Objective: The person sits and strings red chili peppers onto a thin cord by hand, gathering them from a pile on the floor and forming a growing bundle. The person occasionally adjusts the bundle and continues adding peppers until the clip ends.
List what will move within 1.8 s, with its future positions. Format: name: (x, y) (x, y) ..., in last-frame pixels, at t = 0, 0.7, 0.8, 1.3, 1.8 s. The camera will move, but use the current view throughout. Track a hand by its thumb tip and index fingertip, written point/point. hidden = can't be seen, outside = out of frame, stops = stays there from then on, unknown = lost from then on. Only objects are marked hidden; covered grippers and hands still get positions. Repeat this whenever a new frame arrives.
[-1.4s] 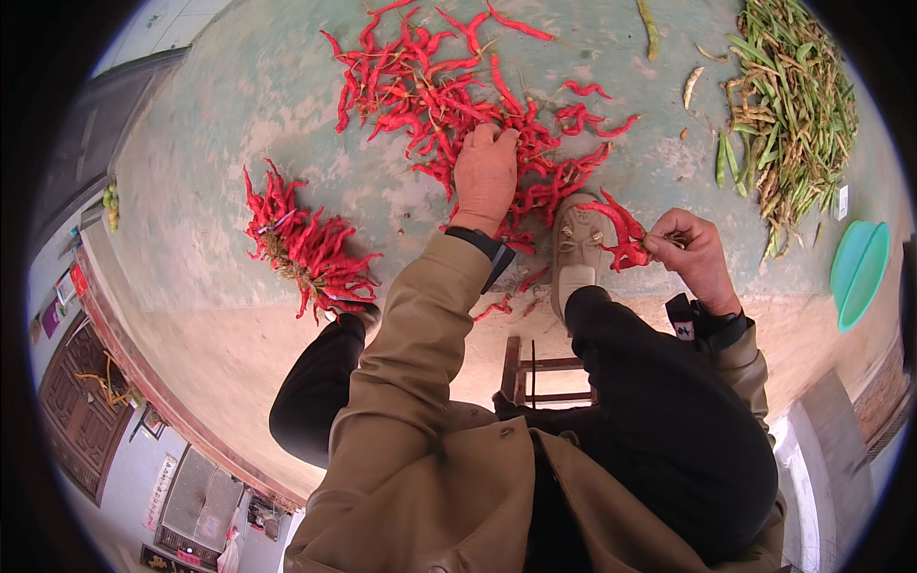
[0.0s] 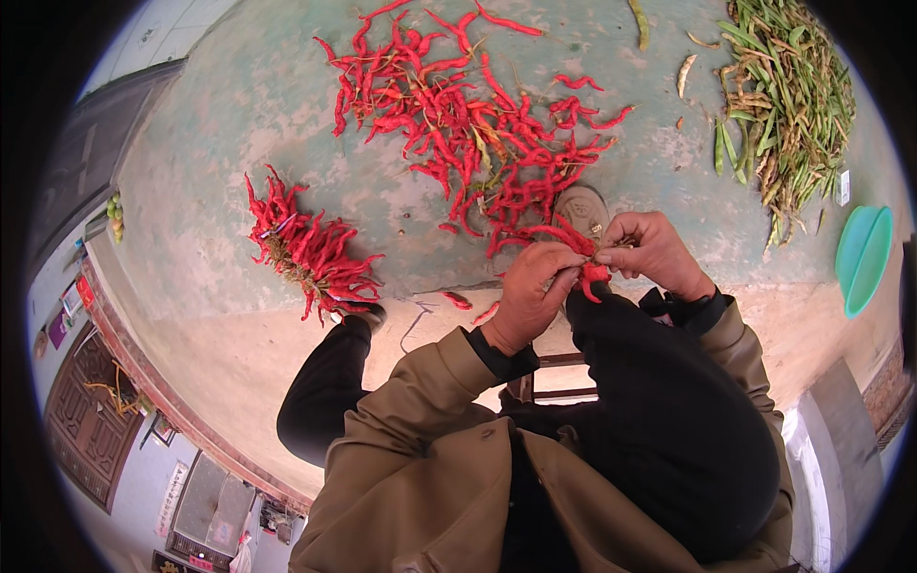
small bunch of red chili peppers: (586, 255) (571, 277) (581, 258) (602, 233) (568, 257)
red chili pepper: (552, 232) (542, 259) (549, 269) (561, 236) hidden
red chili pepper: hidden hidden hidden (512, 225) (543, 237)
left hand: (572, 268)/(579, 258) (553, 287)/(556, 275) (526, 269)/(527, 258) (523, 247)/(522, 241) (534, 246)/(533, 230)
right hand: (599, 255)/(606, 253) (582, 271)/(589, 269) (595, 255)/(602, 253) (622, 226)/(625, 221) (577, 246)/(563, 232)

